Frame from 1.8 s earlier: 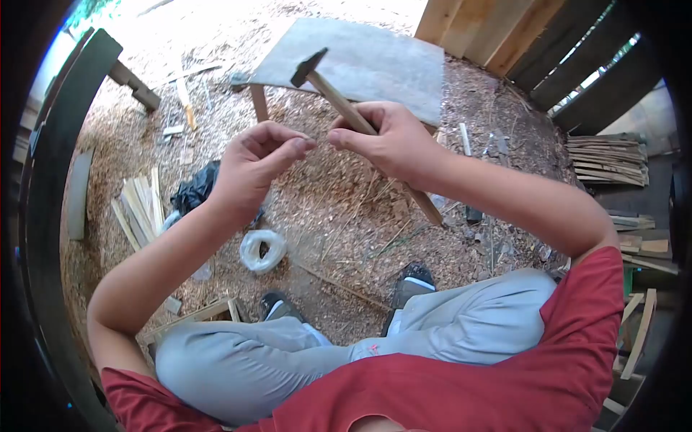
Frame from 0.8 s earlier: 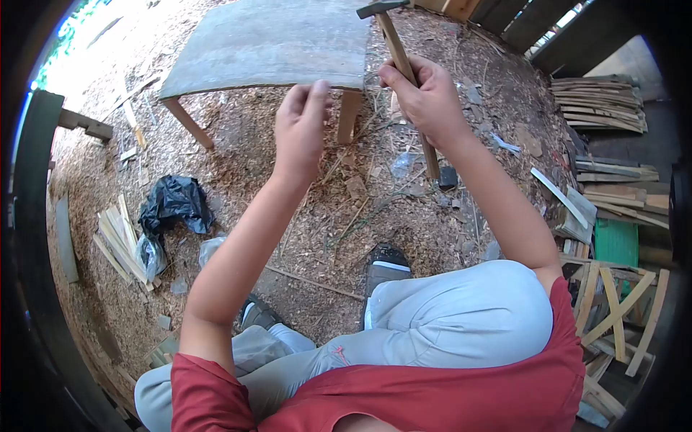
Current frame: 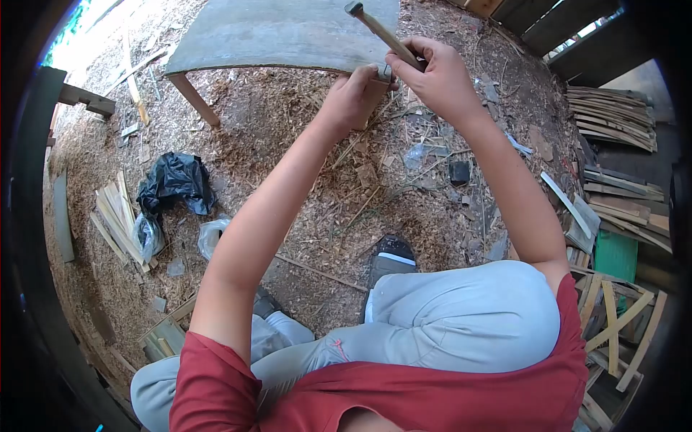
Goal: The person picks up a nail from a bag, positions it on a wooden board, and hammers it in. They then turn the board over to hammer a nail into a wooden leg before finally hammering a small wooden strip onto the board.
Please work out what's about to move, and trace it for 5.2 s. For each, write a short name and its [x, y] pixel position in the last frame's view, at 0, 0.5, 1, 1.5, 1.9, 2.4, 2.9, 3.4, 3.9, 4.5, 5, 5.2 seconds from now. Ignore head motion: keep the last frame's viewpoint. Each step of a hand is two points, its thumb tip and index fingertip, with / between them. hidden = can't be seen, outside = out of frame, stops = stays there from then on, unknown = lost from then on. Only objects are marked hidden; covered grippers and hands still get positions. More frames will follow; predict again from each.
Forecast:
hammer with wooden handle: [409, 59] [415, 64] [412, 68] [413, 68] [414, 66] [411, 61] [409, 64] [436, 74] [453, 97] [463, 86] [462, 89] [469, 80]
left hand: [381, 87]/[380, 73] [352, 64]/[368, 65] [367, 68]/[369, 70] [347, 80]/[326, 71] [370, 81]/[367, 68] [376, 73]/[380, 68] [379, 71]/[379, 64] [381, 73]/[380, 69] stops
right hand: [389, 58]/[391, 56] [391, 62]/[393, 58] [388, 67]/[390, 61] [388, 64]/[391, 60] [390, 65]/[395, 57] [389, 62]/[394, 53] [390, 68]/[392, 58] [402, 63]/[401, 55] [451, 100]/[435, 68] [456, 95]/[440, 59] [460, 92]/[448, 53] [462, 92]/[448, 52]

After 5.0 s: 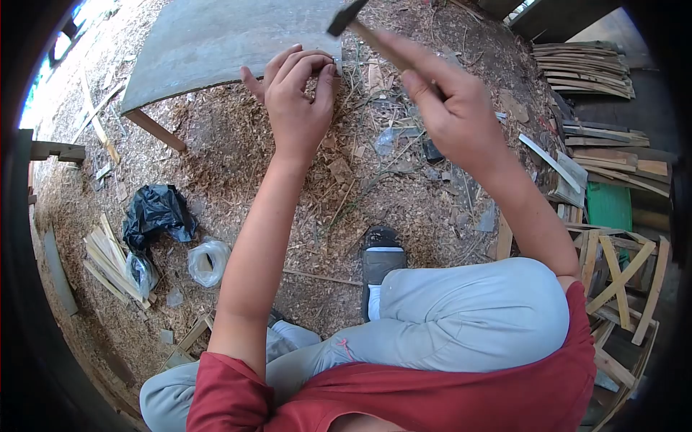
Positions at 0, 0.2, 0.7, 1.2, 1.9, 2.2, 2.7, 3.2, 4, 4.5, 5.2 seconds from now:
hammer with wooden handle: [413, 68] [420, 56] [407, 88] [418, 62] [419, 60] [412, 76] [405, 88] [436, 48] [417, 77] [404, 83] [406, 82]
left hand: [329, 69]/[328, 63] [329, 69]/[327, 63] [329, 68]/[328, 63] [332, 70]/[332, 65] [332, 72]/[332, 67] [334, 71]/[332, 66] [317, 82]/[325, 65] stops
right hand: [412, 71]/[391, 32] [415, 71]/[391, 31] [405, 88]/[375, 58] [411, 77]/[383, 37] [410, 74]/[384, 29] [404, 84]/[377, 46] [400, 91]/[373, 59] [421, 67]/[395, 18] [407, 85]/[378, 35] [399, 92]/[368, 49] [405, 88]/[367, 44]

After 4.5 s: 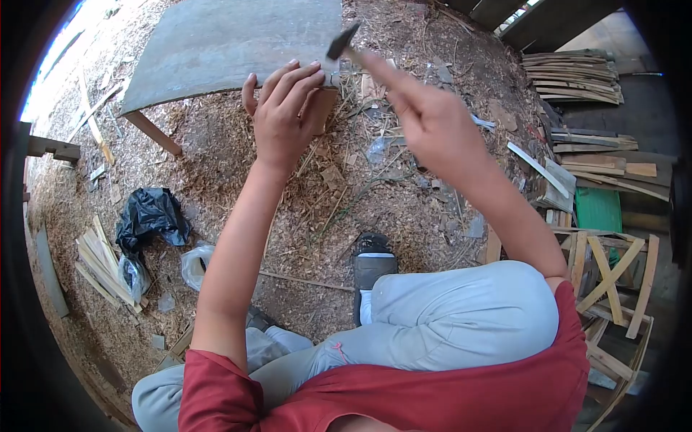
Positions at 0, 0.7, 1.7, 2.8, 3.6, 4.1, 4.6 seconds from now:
hammer with wooden handle: [398, 92] [400, 91] [384, 105] [395, 103] [403, 81] [433, 69] [390, 112]
right hand: [393, 101]/[365, 60] [399, 96]/[364, 55] [389, 97]/[362, 56] [389, 108]/[361, 68] [396, 78]/[375, 27] [400, 85]/[388, 34] [378, 111]/[352, 71]

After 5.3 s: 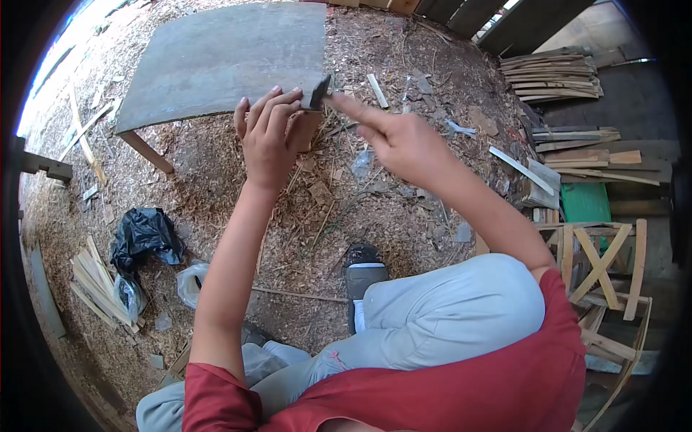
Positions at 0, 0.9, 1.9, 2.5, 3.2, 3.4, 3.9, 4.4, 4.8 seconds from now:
hammer with wooden handle: [375, 123] [399, 92] [371, 132] [377, 122] [403, 82] [406, 77] [377, 95] [357, 105] [349, 99]
small wooden table with gray board top: [228, 60] [228, 60] [229, 59] [234, 64] [234, 62] [249, 49] [280, 69] [269, 62] [262, 66]
left hand: [298, 114]/[296, 107] [299, 117]/[296, 107] [300, 124]/[286, 111] [309, 118]/[307, 110] [198, 144]/[215, 138] [170, 129]/[189, 112] [185, 110]/[198, 113] [170, 89]/[183, 92] [259, 115]/[266, 112]
right hand: [364, 125]/[337, 88] [386, 91]/[378, 38] [360, 141]/[344, 106] [364, 122]/[363, 98] [394, 59]/[384, 62] [403, 53]/[389, 62] [349, 89]/[363, 91] [322, 107]/[342, 92] [311, 107]/[333, 86]

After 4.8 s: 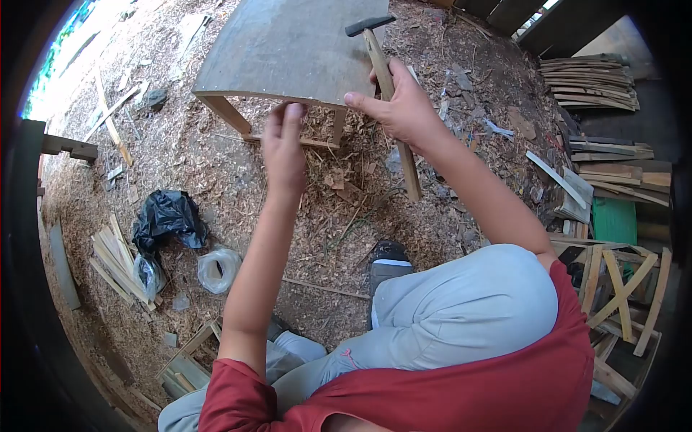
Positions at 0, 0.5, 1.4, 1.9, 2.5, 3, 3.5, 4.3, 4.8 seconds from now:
hammer with wooden handle: [387, 92] [398, 90] [219, 256] [225, 249] [233, 169] [438, 90] [425, 106] [413, 113] [412, 115]
small metal nail: hidden hidden hidden hidden [185, 241] [323, 97] [338, 86] [342, 94] [343, 95]
left hand: [289, 104]/[297, 100] [298, 160]/[300, 158] [213, 280]/[210, 277] [219, 272]/[217, 268] [183, 241]/[184, 237] [318, 103]/[320, 93] [328, 83]/[329, 75] [337, 94]/[339, 88] [338, 94]/[340, 87]
right hand: [345, 98]/[369, 77] [360, 97]/[382, 83] [218, 269]/[217, 258] [223, 263]/[221, 251] [218, 187]/[228, 172] [414, 80]/[413, 78] [406, 96]/[401, 98] [395, 109]/[389, 110] [392, 111]/[388, 108]

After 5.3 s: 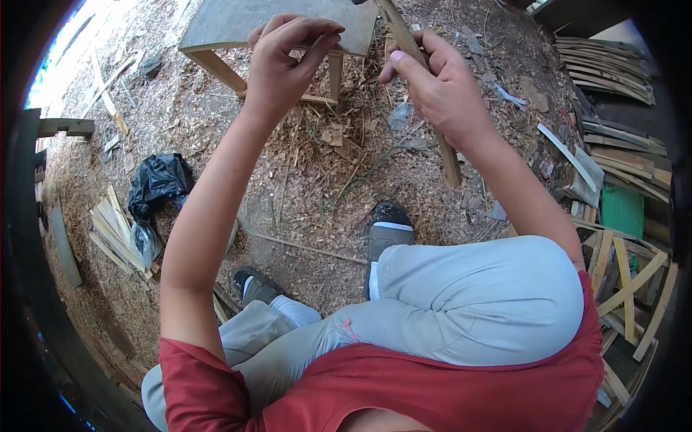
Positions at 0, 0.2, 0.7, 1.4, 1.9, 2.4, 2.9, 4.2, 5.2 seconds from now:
hammer with wooden handle: [414, 56] [419, 56] [418, 52] [413, 55] [431, 34] [417, 67] [423, 48] [432, 26] outside
left hand: [333, 38]/[338, 33] [333, 38]/[329, 12] [326, 42]/[306, 22] [328, 42]/[306, 26] [332, 44]/[306, 29] [331, 43]/[306, 31] [305, 61]/[278, 45] [318, 28]/[348, 41] [321, 27]/[350, 35]
right hand: [394, 55]/[389, 58] [408, 52]/[398, 35] [411, 53]/[385, 20] [407, 53]/[376, 24] [424, 34]/outside [411, 71]/[382, 38] [416, 50]/[393, 9] [414, 32]/outside [440, 4]/outside

